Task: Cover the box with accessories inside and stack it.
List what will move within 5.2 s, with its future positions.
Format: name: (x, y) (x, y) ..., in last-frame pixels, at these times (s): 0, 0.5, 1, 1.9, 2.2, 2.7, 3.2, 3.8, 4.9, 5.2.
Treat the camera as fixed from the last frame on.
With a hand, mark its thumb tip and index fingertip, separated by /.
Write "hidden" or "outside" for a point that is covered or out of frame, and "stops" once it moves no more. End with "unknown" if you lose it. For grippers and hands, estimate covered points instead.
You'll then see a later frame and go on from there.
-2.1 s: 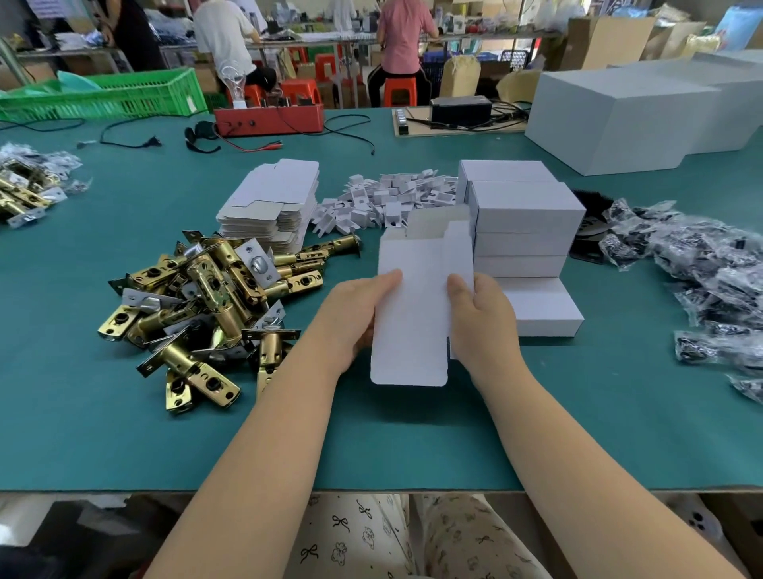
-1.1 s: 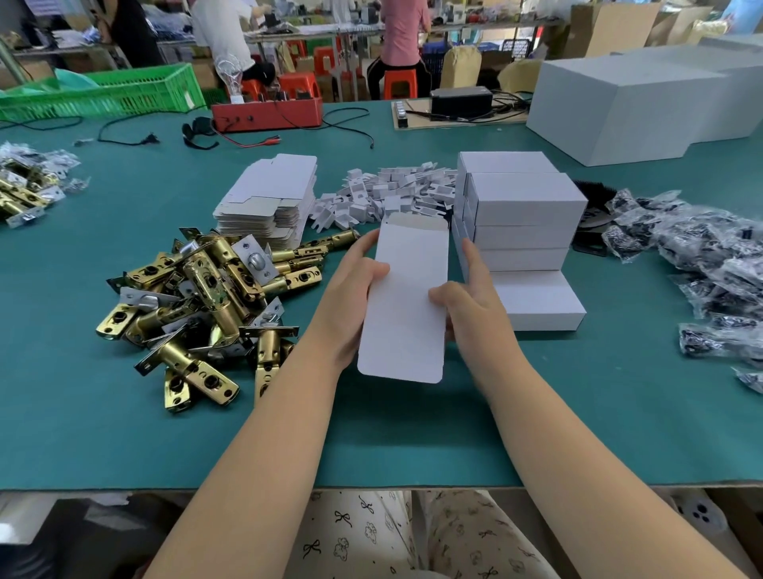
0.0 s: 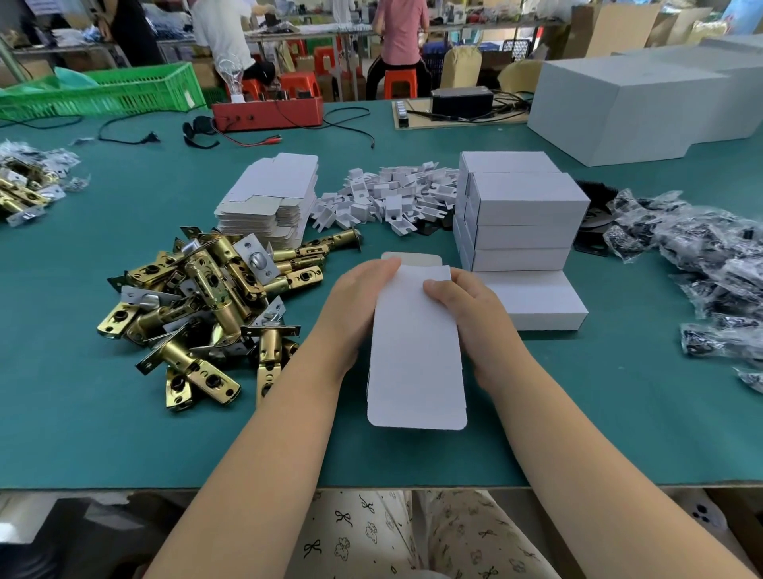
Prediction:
white cardboard box: (416, 343) (396, 284) (406, 268) (432, 262) (435, 260) (434, 259) (440, 259) (437, 260) (416, 271) (382, 265)
left hand: (396, 259)/(409, 275) (338, 238)/(342, 240) (343, 247)/(352, 236) (349, 250)/(382, 238) (369, 261)/(372, 215) (360, 257)/(368, 208) (367, 242)/(374, 214) (350, 238)/(366, 223) (379, 287)/(387, 287) (373, 299)/(381, 289)
right hand: (425, 284)/(419, 274) (439, 282)/(427, 271) (459, 265)/(457, 257) (476, 260)/(486, 240) (480, 260)/(492, 239) (477, 259)/(488, 240) (481, 256)/(494, 226) (481, 256)/(493, 231) (458, 258)/(464, 232) (407, 291)/(425, 222)

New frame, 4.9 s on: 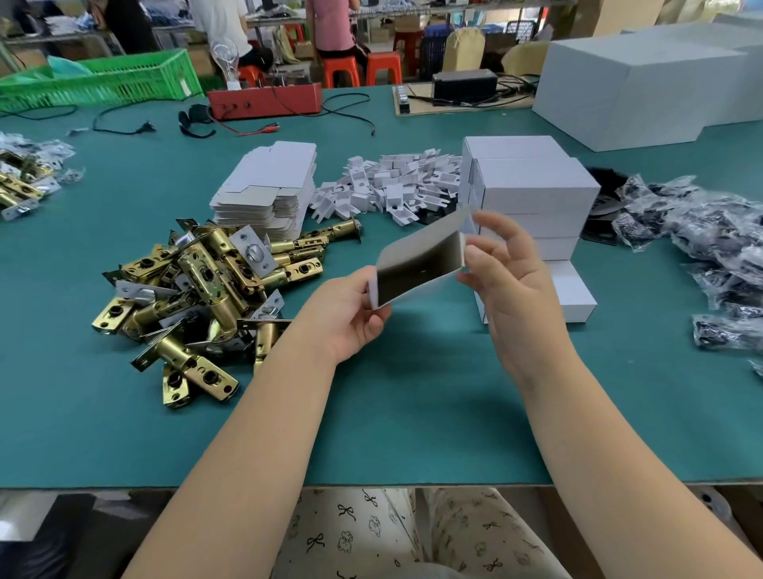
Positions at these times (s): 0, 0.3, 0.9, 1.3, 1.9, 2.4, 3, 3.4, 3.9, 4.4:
white cardboard box: (417, 263) (382, 257) (417, 263) (422, 276) (415, 290) stops
brass door latch: (333, 233) (333, 233) (333, 233) (333, 233) (333, 233) (333, 233) (344, 228) (345, 229) (359, 186) (410, 204)
left hand: (380, 279)/(388, 279) (373, 291)/(382, 281) (366, 235)/(384, 214) (364, 255)/(395, 217) (425, 260)/(400, 248) (376, 221)/(404, 211) (319, 244)/(316, 233) (322, 247)/(317, 239) (347, 183)/(349, 161) (391, 202)/(415, 177)
right hand: (462, 249)/(467, 221) (408, 284)/(426, 211) (444, 264)/(458, 209) (450, 275)/(458, 231) (441, 261)/(439, 225) (442, 255)/(449, 224) (442, 261)/(445, 225) (442, 264)/(448, 229) (439, 261)/(445, 227) (443, 260)/(449, 222)

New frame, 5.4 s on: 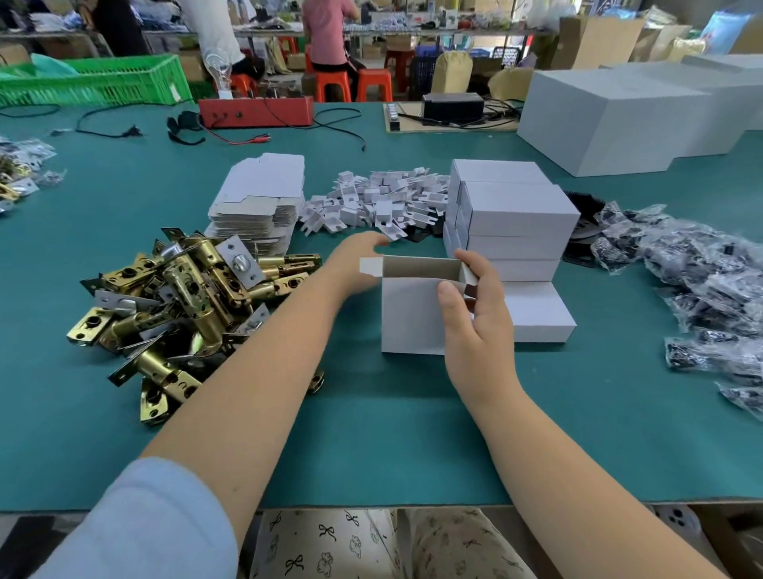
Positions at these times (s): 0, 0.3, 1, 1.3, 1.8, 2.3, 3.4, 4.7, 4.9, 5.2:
small white plastic part: hidden hidden (392, 249) (419, 205) (427, 247) (438, 256) hidden hidden hidden hidden
black strike plate: hidden hidden hidden hidden hidden hidden hidden hidden (573, 244) (589, 241)
left hand: (383, 266)/(387, 254) (403, 255)/(396, 224) (381, 244)/(380, 247) (413, 190)/(434, 184) (435, 255)/(459, 202) (442, 266)/(452, 236) (414, 260)/(425, 255) (409, 270)/(420, 258) stops
right hand: (442, 283)/(450, 252) (439, 284)/(447, 253) (439, 283)/(446, 251) (440, 283)/(446, 251) (439, 281)/(446, 250) (444, 279)/(448, 248) (551, 265)/(576, 230) (574, 245)/(588, 230) (564, 251)/(579, 239) (612, 231)/(602, 253)

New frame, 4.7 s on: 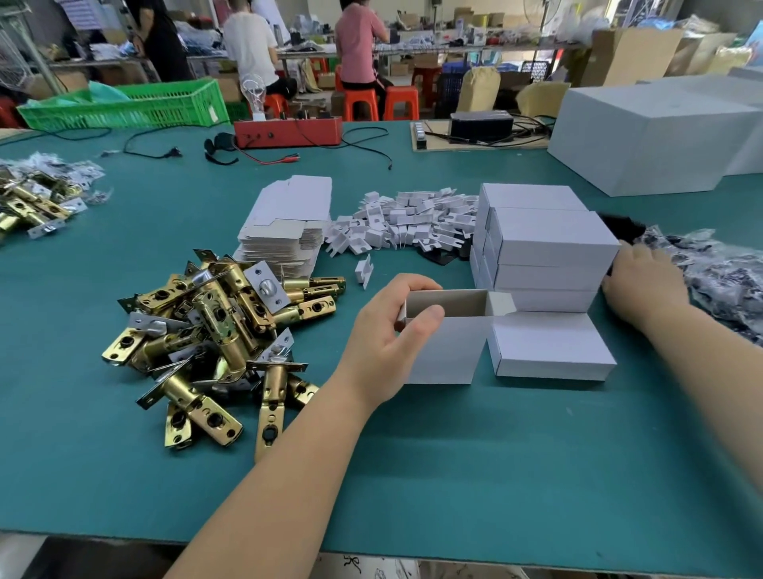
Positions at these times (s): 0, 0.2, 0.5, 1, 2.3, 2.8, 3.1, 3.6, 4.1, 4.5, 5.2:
white cardboard box: (446, 339) (446, 339) (446, 340) (447, 342) (444, 339) (443, 338) (443, 338) (441, 320) (438, 316) (436, 314) (449, 336)
black strike plate: hidden (610, 270) (629, 269) (698, 260) (441, 266) (440, 287) (448, 278) (451, 258) (440, 264) hidden hidden
small clear bag of screws: hidden hidden hidden hidden (678, 323) (678, 323) (678, 323) (678, 323) (678, 323) (678, 323) (646, 305)
left hand: (436, 304)/(447, 291) (437, 304)/(446, 291) (437, 305)/(446, 294) (436, 302)/(443, 292) (419, 283)/(441, 286) (452, 313)/(445, 278) (444, 307)/(446, 275) (428, 291)/(379, 259) (477, 326)/(381, 255) (482, 328)/(388, 254) (465, 339)/(462, 308)
right hand: (612, 272)/(627, 256) (600, 277)/(617, 265) (655, 260)/(643, 282) (708, 234)/(739, 235) (446, 256)/(458, 271) (462, 271)/(448, 263) (479, 271)/(468, 261) (479, 258)/(475, 248) (469, 256)/(464, 249) (463, 278)/(455, 280) (642, 324)/(655, 312)

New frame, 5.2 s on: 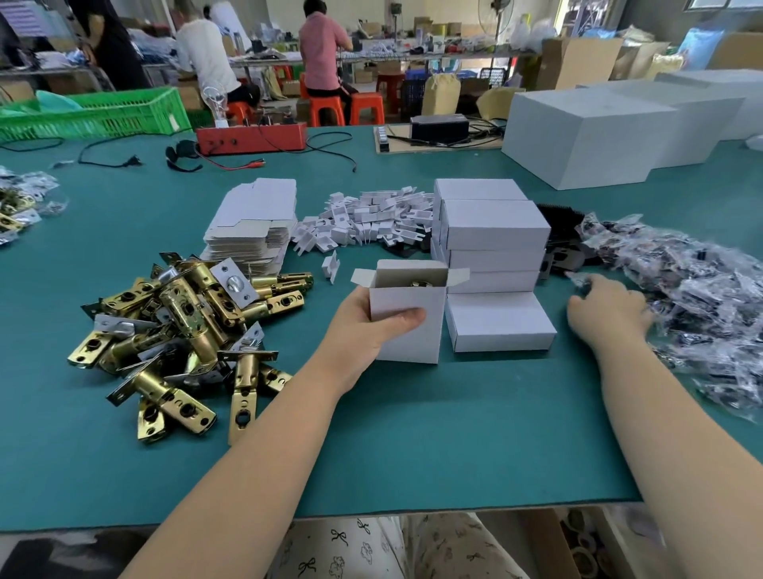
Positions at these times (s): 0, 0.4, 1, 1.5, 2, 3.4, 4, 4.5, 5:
white cardboard box: (408, 316) (408, 318) (408, 322) (404, 324) (408, 313) (409, 321) (408, 320) (401, 309) (418, 289)
small clear bag of screws: (584, 282) (570, 298) (402, 262) hidden hidden hidden hidden hidden hidden
left hand: (422, 318)/(419, 291) (421, 308)/(421, 290) (425, 309)/(415, 289) (391, 302)/(413, 293) (389, 273)/(404, 264) (408, 294)/(411, 266) (392, 278)/(409, 288) (387, 282)/(383, 260) (372, 282)/(384, 280)
right hand: (583, 299)/(594, 288) (568, 294)/(578, 298) (406, 252)/(389, 238) (377, 282)/(387, 303) (449, 274)/(464, 254) (427, 296)/(419, 275) (430, 294)/(414, 280) (402, 336)/(435, 256) (409, 316)/(471, 251)

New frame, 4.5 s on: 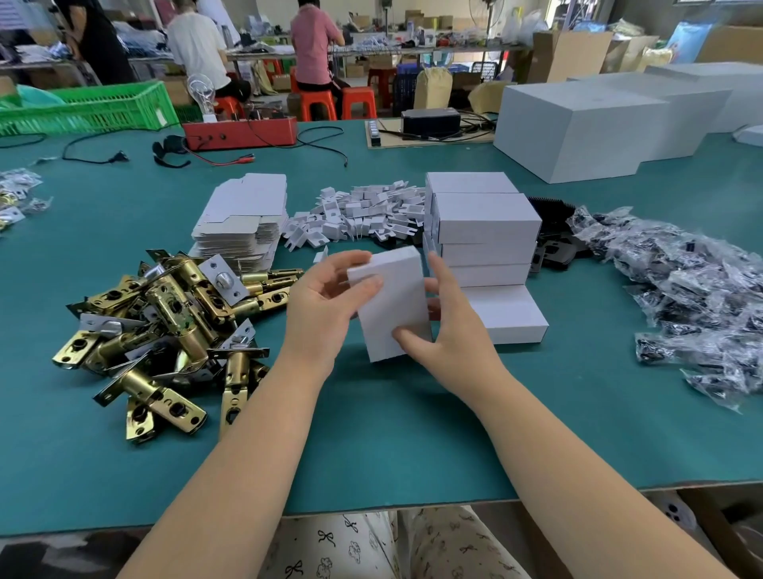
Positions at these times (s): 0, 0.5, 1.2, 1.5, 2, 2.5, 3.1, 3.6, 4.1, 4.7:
white cardboard box: (392, 303) (409, 283) (495, 298) (499, 300) stops
flat white box blank: (244, 199) (244, 199) (244, 199) (244, 199) (244, 199) (244, 199) (246, 191) (393, 247) (415, 291) (417, 306)
left hand: (378, 276)/(373, 255) (364, 277)/(376, 275) (467, 318)/(447, 295) (465, 321)/(453, 288) (461, 322)/(446, 314) (333, 261)/(335, 241) (251, 226)/(262, 225) (355, 295)/(360, 277) (423, 348)/(392, 288) (395, 332)/(375, 276)
right hand: (394, 331)/(426, 250) (401, 310)/(462, 244) (517, 300)/(530, 265) (500, 316)/(516, 274) (501, 318)/(517, 273) (424, 313)/(411, 311) (376, 350)/(362, 353) (390, 306)/(403, 276) (448, 281)/(393, 292) (438, 295)/(384, 296)

